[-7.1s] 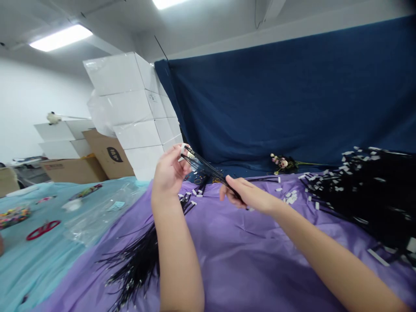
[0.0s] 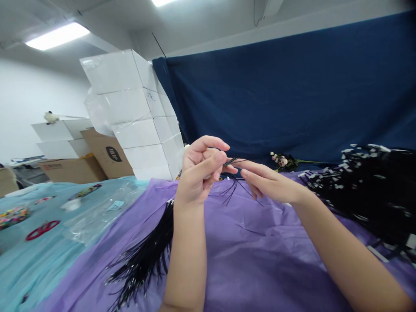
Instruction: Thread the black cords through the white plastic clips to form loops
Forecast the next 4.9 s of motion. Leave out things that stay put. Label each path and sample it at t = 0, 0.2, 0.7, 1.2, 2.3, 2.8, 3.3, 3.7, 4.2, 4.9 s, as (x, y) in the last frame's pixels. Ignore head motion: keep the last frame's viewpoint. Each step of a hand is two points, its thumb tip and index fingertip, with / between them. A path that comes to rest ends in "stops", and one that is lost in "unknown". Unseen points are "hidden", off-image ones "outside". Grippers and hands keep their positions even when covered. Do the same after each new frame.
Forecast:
black cord bundle with white end clip: (235, 170) (231, 173) (226, 180) (238, 190) (245, 193) (235, 190) (243, 194) (245, 191) (240, 202) (242, 208)
small white plastic clip: hidden hidden hidden hidden hidden hidden hidden (258, 169) (252, 158) (236, 149)
left hand: (227, 152)/(227, 150) (218, 148)/(216, 148) (201, 138)/(200, 146) (243, 147)/(241, 153) (233, 145)/(234, 154) (237, 157)/(232, 148) (229, 145)/(231, 148) (232, 145)/(234, 155) (246, 151)/(243, 158) (239, 145)/(237, 154)
right hand: (238, 172)/(225, 162) (239, 171)/(228, 162) (246, 179)/(236, 166) (242, 185)/(234, 170) (255, 185)/(251, 180) (271, 182)/(272, 179) (269, 185)/(271, 181) (256, 165)/(255, 164) (255, 153)/(257, 144) (238, 181)/(237, 177)

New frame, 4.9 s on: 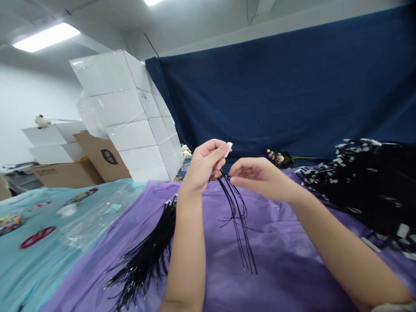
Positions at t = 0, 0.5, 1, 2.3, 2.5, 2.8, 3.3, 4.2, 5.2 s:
small white plastic clip: (229, 147) (226, 147) (227, 147) (227, 150) (233, 152) (234, 154) (236, 155) (239, 158) (241, 159)
left hand: (231, 143)/(230, 153) (228, 142)/(228, 151) (229, 143)/(228, 151) (230, 142)/(229, 151) (235, 145)/(233, 153) (238, 147)/(236, 154) (240, 148)/(237, 155) (245, 151)/(242, 162) (245, 155)/(240, 169)
right hand: (232, 180)/(230, 176) (233, 177)/(230, 163) (236, 174)/(230, 161) (304, 116)/(306, 119) (269, 141)/(261, 151) (256, 157)/(259, 177) (257, 155)/(265, 174) (250, 160)/(264, 170) (251, 162)/(264, 173)

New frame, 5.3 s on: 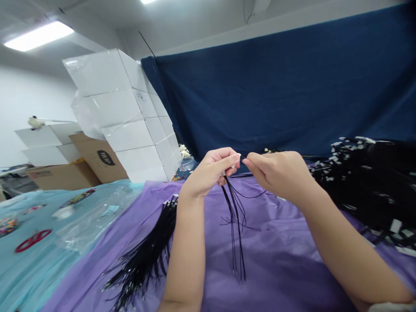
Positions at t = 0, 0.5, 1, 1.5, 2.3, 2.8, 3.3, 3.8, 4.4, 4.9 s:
black cord bundle with white end clip: (235, 208) (237, 204) (242, 201) (240, 201) (239, 200) (237, 200) (237, 201) (238, 203) (238, 204) (234, 201)
small white plastic clip: (237, 159) (222, 147) (216, 143) (221, 144) (217, 144) (219, 144) (223, 145) (232, 147) (235, 148) (241, 149)
left hand: (241, 155)/(237, 168) (228, 142)/(228, 154) (220, 135)/(222, 147) (225, 138)/(227, 149) (223, 138)/(224, 149) (224, 139)/(226, 150) (226, 139)/(229, 151) (235, 140)/(239, 153) (239, 143)/(243, 152) (243, 149)/(245, 156)
right hand: (247, 162)/(261, 172) (250, 156)/(252, 148) (235, 181)/(236, 182) (238, 180)/(239, 185) (253, 148)/(250, 148) (296, 118)/(275, 123) (323, 104)/(302, 101) (253, 153)/(251, 160) (252, 156)/(248, 162) (257, 154)/(252, 161)

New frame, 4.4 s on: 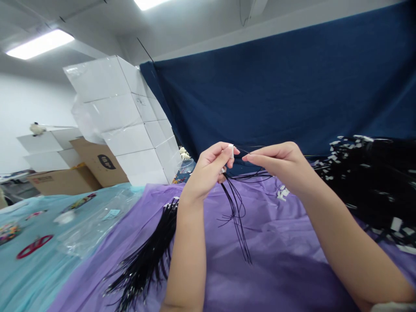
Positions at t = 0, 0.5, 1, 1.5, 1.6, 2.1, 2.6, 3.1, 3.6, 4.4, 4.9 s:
black cord bundle with white end clip: (235, 205) (231, 203) (236, 203) (242, 205) (243, 206) (244, 206) (244, 206) (246, 206) (252, 204) stops
small white plastic clip: (231, 151) (237, 151) (236, 155) (240, 156) (241, 156) (240, 157) (240, 157) (242, 151) (218, 141) stops
left hand: (234, 145)/(239, 155) (238, 151)/(242, 158) (240, 148)/(243, 159) (244, 149)/(245, 164) (244, 149)/(245, 164) (244, 150)/(244, 165) (245, 149)/(245, 165) (244, 147)/(246, 159) (220, 137)/(225, 144) stops
right hand: (248, 158)/(244, 164) (252, 156)/(248, 163) (253, 153)/(250, 150) (256, 153)/(247, 153) (256, 153)/(248, 153) (256, 153)/(246, 155) (254, 153)/(246, 154) (257, 149)/(251, 147) (245, 186)/(242, 183) (243, 177)/(243, 181) (244, 165)/(249, 170)

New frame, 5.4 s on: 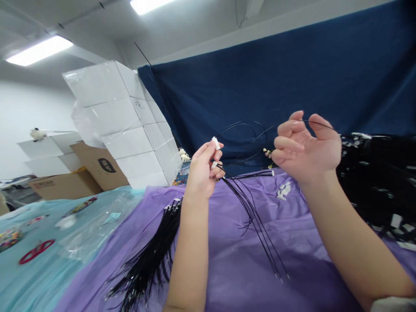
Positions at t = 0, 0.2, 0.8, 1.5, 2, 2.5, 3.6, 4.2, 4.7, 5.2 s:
small white plastic clip: (216, 143) (216, 143) (218, 143) (224, 148) (224, 149) (225, 150) (231, 152) (238, 158) (239, 157) (220, 147)
left hand: (217, 140)/(223, 146) (218, 139)/(223, 146) (220, 140)/(224, 147) (225, 144)/(229, 155) (224, 144)/(228, 156) (226, 145)/(229, 156) (234, 148)/(232, 162) (241, 153)/(240, 167) (243, 153)/(241, 166) (224, 142)/(226, 152)
right hand: (308, 117)/(267, 116) (317, 114)/(281, 98) (334, 105)/(285, 100) (257, 152)/(257, 154) (257, 153)/(258, 155) (257, 153)/(258, 157) (265, 147)/(262, 153) (255, 157)/(249, 159) (255, 155)/(248, 158) (246, 175)/(247, 176)

